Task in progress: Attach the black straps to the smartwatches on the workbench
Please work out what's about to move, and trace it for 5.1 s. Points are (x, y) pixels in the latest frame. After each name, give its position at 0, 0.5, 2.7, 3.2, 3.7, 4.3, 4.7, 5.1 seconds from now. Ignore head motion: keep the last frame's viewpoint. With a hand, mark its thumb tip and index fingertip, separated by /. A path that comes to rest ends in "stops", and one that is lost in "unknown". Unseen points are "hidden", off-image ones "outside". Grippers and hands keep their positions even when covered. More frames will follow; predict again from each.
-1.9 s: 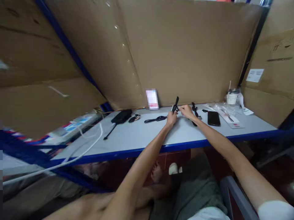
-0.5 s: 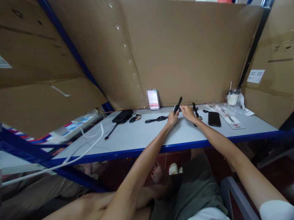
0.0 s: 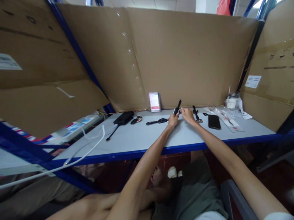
right hand: (181, 108)/(180, 114) (182, 109)/(180, 115) (181, 110)/(182, 114) (182, 111)/(181, 116) (184, 110)/(182, 114) (182, 112)/(182, 116) (174, 114)/(178, 117) (176, 112)/(179, 115)

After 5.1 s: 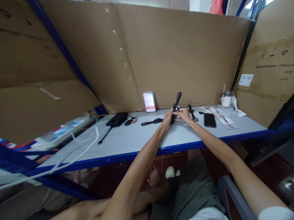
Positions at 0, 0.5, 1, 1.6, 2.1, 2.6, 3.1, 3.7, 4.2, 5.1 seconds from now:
black smartwatch with straps: (176, 108) (176, 108) (171, 117) (172, 120) stops
left hand: (173, 106)/(176, 115) (169, 108)/(173, 113) (166, 117)/(168, 117) (167, 118)/(168, 122) (165, 117)/(166, 122) (164, 119)/(167, 120) (164, 121)/(166, 121) (164, 122)/(167, 121) (167, 121)/(167, 121) (166, 120)/(167, 120)
right hand: (172, 111)/(175, 115) (176, 112)/(177, 114) (175, 119)/(177, 120) (178, 120)/(175, 118) (177, 117)/(176, 117) (177, 120)/(175, 119) stops

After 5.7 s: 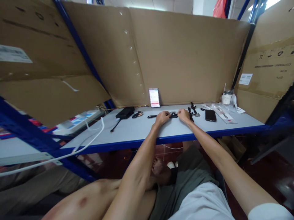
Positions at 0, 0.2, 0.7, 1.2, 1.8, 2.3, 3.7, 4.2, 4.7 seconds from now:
right hand: (179, 115)/(177, 115) (179, 114)/(177, 115) (177, 112)/(175, 112) (178, 113)/(176, 113) (177, 113)/(176, 112) (179, 113)/(174, 111) (178, 114)/(173, 113) (178, 114)/(172, 113) (181, 111)/(176, 108)

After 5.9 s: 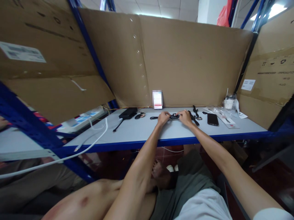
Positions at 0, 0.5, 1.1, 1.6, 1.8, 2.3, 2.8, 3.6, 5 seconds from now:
right hand: (181, 115)/(175, 114) (180, 115)/(177, 113) (182, 117)/(178, 114) (182, 116)/(178, 115) (182, 116)/(178, 114) (182, 117)/(178, 115) (182, 117)/(179, 115) (182, 117)/(178, 115) (175, 118)/(174, 116)

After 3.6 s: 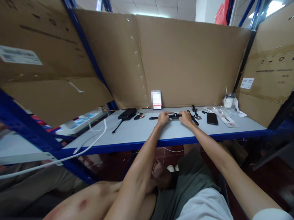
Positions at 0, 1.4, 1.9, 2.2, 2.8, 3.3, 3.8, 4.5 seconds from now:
black smartwatch with straps: (156, 118) (156, 118) (156, 118) (156, 118) (156, 118) (156, 118) (156, 118) (165, 114)
left hand: (168, 117)/(172, 113) (170, 117)/(170, 117) (170, 117)/(170, 118) (170, 117)/(171, 117) (170, 117)/(171, 117) (170, 117)/(171, 118) (170, 117)/(170, 118) (164, 117)/(166, 115)
right hand: (181, 117)/(177, 115) (174, 118)/(173, 116) stops

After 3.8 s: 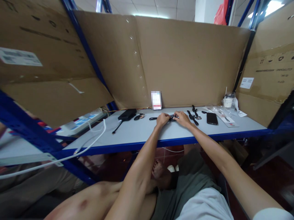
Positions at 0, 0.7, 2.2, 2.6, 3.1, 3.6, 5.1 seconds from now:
black smartwatch with straps: (173, 117) (174, 118) (186, 112) (190, 112) (190, 113) (177, 118) (174, 121)
black smartwatch with straps: (155, 119) (165, 115) (168, 117) (166, 121) (172, 125) (173, 126) (174, 125)
left hand: (170, 117)/(170, 118) (164, 117)/(166, 115) (165, 122)/(165, 120) (164, 124)/(167, 121) (168, 125)/(173, 121) stops
right hand: (174, 118)/(174, 116) (174, 120)/(173, 119) (192, 115)/(190, 113) (191, 116)/(195, 113) (191, 116)/(194, 115) (178, 117)/(183, 120) unknown

